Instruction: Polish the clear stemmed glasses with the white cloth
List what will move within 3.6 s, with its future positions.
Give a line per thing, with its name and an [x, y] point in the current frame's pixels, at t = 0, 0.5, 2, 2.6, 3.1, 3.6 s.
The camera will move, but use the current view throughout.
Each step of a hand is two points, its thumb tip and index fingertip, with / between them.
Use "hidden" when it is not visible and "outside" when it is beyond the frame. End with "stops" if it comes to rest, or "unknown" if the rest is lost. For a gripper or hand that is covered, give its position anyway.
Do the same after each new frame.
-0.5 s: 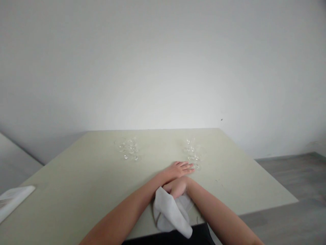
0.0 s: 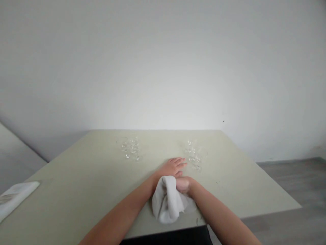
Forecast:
white cloth: hidden [168, 175] [169, 170] stops
clear stemmed glass: [135, 151] [134, 151] [161, 161] stops
left hand: [181, 172]/[187, 165] [140, 149]/[132, 144] [158, 163]/[160, 158] [161, 162]/[162, 159] [160, 162]/[162, 159] [158, 163]/[160, 160]

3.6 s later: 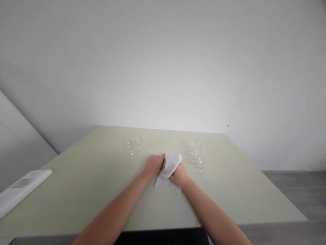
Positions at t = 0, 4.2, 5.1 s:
left hand: [161, 162]/[163, 160] [171, 161]/[166, 153] [165, 155]/[165, 150]
right hand: [166, 174]/[164, 168] [164, 166]/[163, 162] [166, 169]/[166, 169]

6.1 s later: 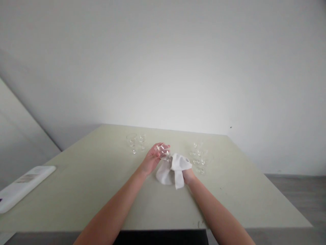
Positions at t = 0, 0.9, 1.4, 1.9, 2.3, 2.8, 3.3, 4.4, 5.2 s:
white cloth: [174, 169] [171, 175] [171, 180] [172, 180] [172, 167] [176, 164] [175, 169] [172, 176] [175, 168]
clear stemmed glass: [165, 152] [171, 148] [184, 145] [186, 146] stops
clear stemmed glass: [132, 143] [132, 143] [132, 143] [132, 143] [132, 143] [127, 141] [171, 159] [167, 162] [169, 164]
left hand: [159, 153]/[162, 144] [176, 151]/[172, 141] [191, 145]/[185, 137] [193, 146]/[186, 137] [143, 141]/[124, 132] [134, 145]/[126, 142] [166, 159]/[167, 156] [166, 161]/[166, 160] [163, 161]/[165, 159]
right hand: [175, 159]/[173, 160] [168, 168]/[168, 173] [167, 175]/[162, 176] [167, 175]/[162, 173] [172, 163]/[169, 160] [178, 158]/[176, 156] [168, 165]/[167, 162] [170, 164]/[165, 163] [168, 172]/[169, 160]

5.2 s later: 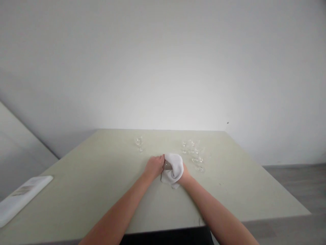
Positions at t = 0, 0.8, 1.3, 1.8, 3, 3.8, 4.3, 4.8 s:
white cloth: [174, 168] [171, 172] [174, 175] [175, 175] [172, 172] [172, 163] [168, 178] [171, 183]
clear stemmed glass: [168, 165] [165, 160] [170, 170] [170, 169] [164, 158] [154, 151] [164, 149] [186, 150]
left hand: [162, 162]/[163, 160] [159, 160]/[159, 160] [164, 165]/[166, 165] [164, 166]/[166, 166] [164, 158]/[165, 152] [152, 150]/[154, 146] [170, 151]/[164, 140] [191, 153]/[185, 143]
right hand: [167, 173]/[167, 161] [167, 167]/[165, 158] [167, 170]/[166, 172] [166, 170]/[169, 173] [166, 168]/[166, 170] [174, 158]/[171, 158] [165, 173]/[162, 173] [163, 180]/[160, 177]

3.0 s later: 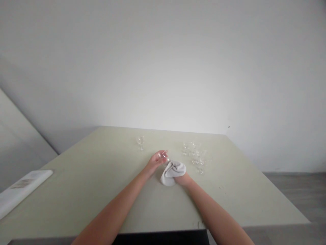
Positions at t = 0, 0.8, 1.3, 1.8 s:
white cloth: [172, 173] [173, 164] [168, 179] [171, 184]
clear stemmed glass: [165, 159] [156, 151] [165, 149] [188, 151]
left hand: [166, 159]/[166, 153] [154, 150]/[156, 146] [172, 152]/[166, 141] [193, 155]/[187, 145]
right hand: [167, 169]/[166, 171] [175, 159]/[172, 159] [166, 174]/[163, 173] [163, 181]/[160, 178]

